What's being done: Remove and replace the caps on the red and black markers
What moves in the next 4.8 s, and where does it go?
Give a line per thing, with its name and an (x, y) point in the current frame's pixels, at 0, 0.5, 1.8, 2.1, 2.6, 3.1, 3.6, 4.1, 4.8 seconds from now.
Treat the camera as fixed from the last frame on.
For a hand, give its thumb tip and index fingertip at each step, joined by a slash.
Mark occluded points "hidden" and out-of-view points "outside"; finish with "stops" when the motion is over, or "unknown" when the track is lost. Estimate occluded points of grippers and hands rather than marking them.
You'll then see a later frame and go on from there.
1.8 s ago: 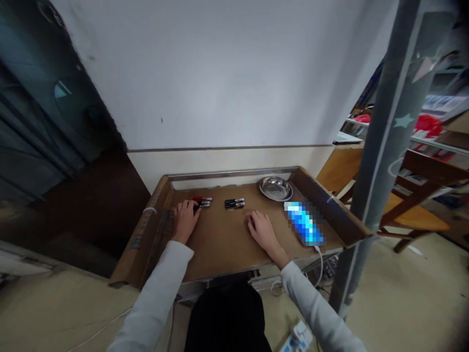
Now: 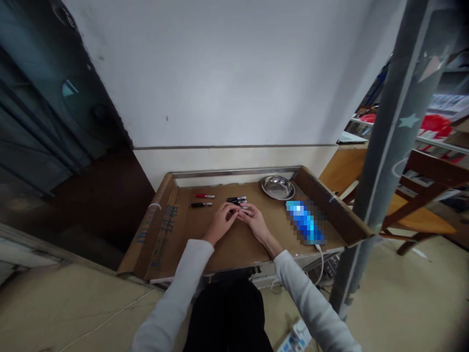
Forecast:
black marker: (202, 204) (202, 204) (202, 204) (205, 204) (208, 206) (227, 210) (225, 210) (222, 210) (222, 208)
left hand: (236, 213)/(239, 208) (233, 214)/(236, 210) (233, 213)/(232, 212) (205, 206)/(204, 196) (208, 207)/(210, 208) (226, 207)/(231, 212) (225, 208)/(229, 209) (223, 209)/(229, 207) (222, 210)/(226, 204)
right hand: (240, 213)/(242, 206) (241, 220)/(239, 209) (311, 215)/(310, 218) (306, 211)/(311, 209) (294, 220)/(314, 216) (315, 217)/(311, 214) (324, 217)/(310, 213) (331, 218)/(312, 217) (326, 221)/(312, 228)

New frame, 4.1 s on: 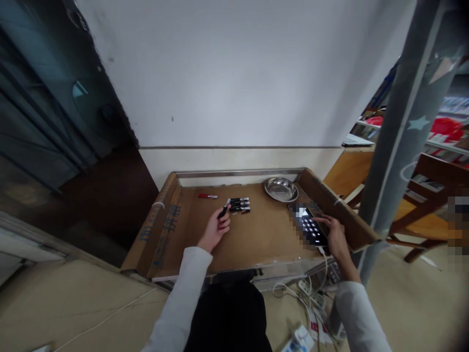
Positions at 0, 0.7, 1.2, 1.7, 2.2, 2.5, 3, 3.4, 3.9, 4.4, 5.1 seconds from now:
black marker: (224, 210) (224, 208) (248, 213) (244, 210) (246, 222) (242, 213) (246, 211) (252, 210) (251, 209) (241, 211) (242, 212)
left hand: (225, 209)/(231, 207) (225, 211)/(229, 204) (245, 215)/(244, 200) (245, 203)/(245, 198) (237, 216)/(237, 214) (239, 217)/(241, 215) (240, 221)/(242, 217) (241, 219)/(242, 218) (230, 213)/(234, 210) (231, 212)/(235, 210) (238, 217)/(240, 214)
right hand: (335, 221)/(315, 220) (330, 224)/(316, 231) (261, 204)/(255, 202) (244, 206)/(241, 204) (257, 210)/(254, 206) (248, 214)/(243, 211) (249, 221)/(244, 217) (255, 215)/(253, 212) (254, 214)/(251, 211) (250, 217)/(244, 216) (249, 217)/(246, 214)

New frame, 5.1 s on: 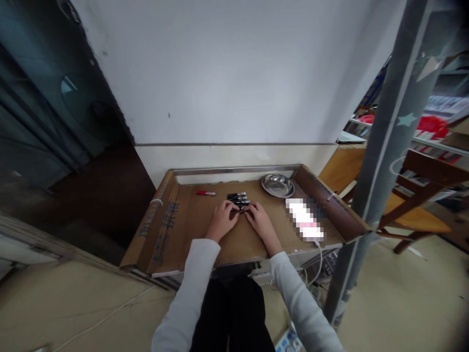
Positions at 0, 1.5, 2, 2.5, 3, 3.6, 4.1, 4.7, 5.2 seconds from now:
red marker: (205, 193) (238, 215) (239, 207) (242, 216) (240, 214) stops
left hand: (236, 213)/(238, 210) (240, 216)/(239, 208) (239, 209)/(238, 201) (236, 218)/(236, 217) (236, 216)/(239, 213) (225, 210)/(223, 203) (220, 211)/(214, 201) stops
right hand: (247, 213)/(244, 210) (245, 206)/(239, 206) (244, 207)/(240, 207) (255, 206)/(252, 203) (246, 219)/(244, 215) (259, 211)/(261, 203) (261, 212)/(265, 206) stops

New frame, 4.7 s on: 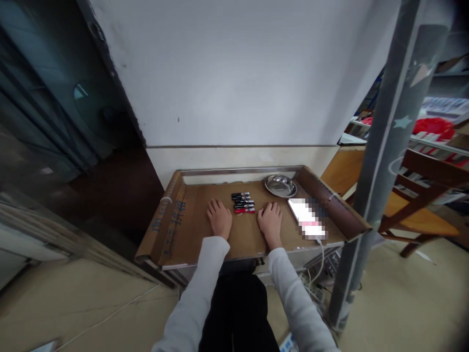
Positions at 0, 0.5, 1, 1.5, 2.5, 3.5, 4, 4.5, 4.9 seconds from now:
left hand: (225, 209)/(220, 200) (225, 209)/(220, 200) (235, 210)/(237, 207) (242, 213)/(243, 212) (235, 205)/(237, 202) (240, 209)/(243, 208) (243, 211)/(245, 208) stops
right hand: (265, 210)/(268, 206) (265, 210)/(268, 206) (265, 210)/(268, 207) (254, 212)/(250, 212) (252, 218)/(249, 215) (248, 211)/(242, 209) (251, 209)/(253, 210) stops

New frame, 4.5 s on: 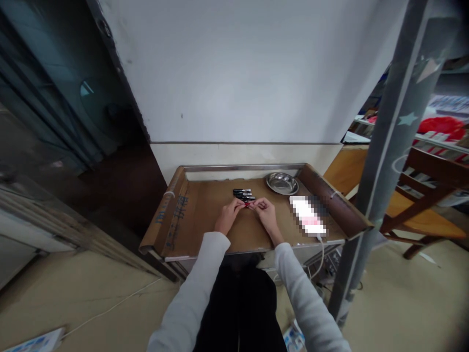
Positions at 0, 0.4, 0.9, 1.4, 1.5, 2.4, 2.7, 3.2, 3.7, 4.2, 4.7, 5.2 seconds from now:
red marker: (247, 204) (246, 204) (246, 204) (244, 204) (244, 204) (248, 207) (247, 201) (246, 201) (244, 199) (216, 196) stops
left hand: (244, 206)/(245, 205) (245, 207)/(245, 206) (243, 206)/(244, 205) (243, 207)/(244, 209) (243, 207)/(243, 209) (247, 211)/(247, 207) (243, 205)/(243, 202) (243, 204)/(243, 202) (241, 203)/(242, 198) (214, 198)/(216, 194) (242, 213)/(241, 214) (246, 206)/(245, 204)
right hand: (252, 206)/(256, 205) (253, 206)/(256, 206) (254, 206)/(257, 207) (249, 207)/(248, 204) (249, 208)/(247, 204) (259, 203)/(254, 199) (266, 203)/(261, 199) (266, 202)/(261, 198) (253, 208)/(254, 190) (257, 208)/(252, 206) (255, 211)/(253, 211) (253, 206)/(249, 205)

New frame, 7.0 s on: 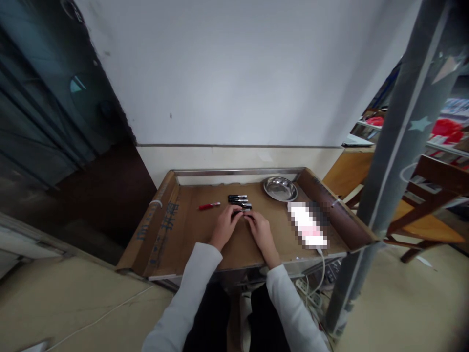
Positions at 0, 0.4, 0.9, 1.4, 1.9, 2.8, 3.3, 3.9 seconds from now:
black marker: (241, 212) (239, 218) (236, 214) (212, 207) (208, 209) stops
left hand: (241, 215)/(242, 209) (245, 220)/(245, 216) (239, 214)/(240, 210) (218, 209)/(220, 205) (237, 211)/(239, 207) (240, 213)/(246, 212) (241, 212)/(244, 207) (246, 216)/(245, 214)
right hand: (248, 217)/(244, 215) (257, 213)/(254, 213) (244, 223)/(241, 206) (256, 215)/(251, 208) (251, 215)/(251, 213) (249, 213)/(246, 214) (248, 215)/(243, 212) (257, 212)/(252, 210)

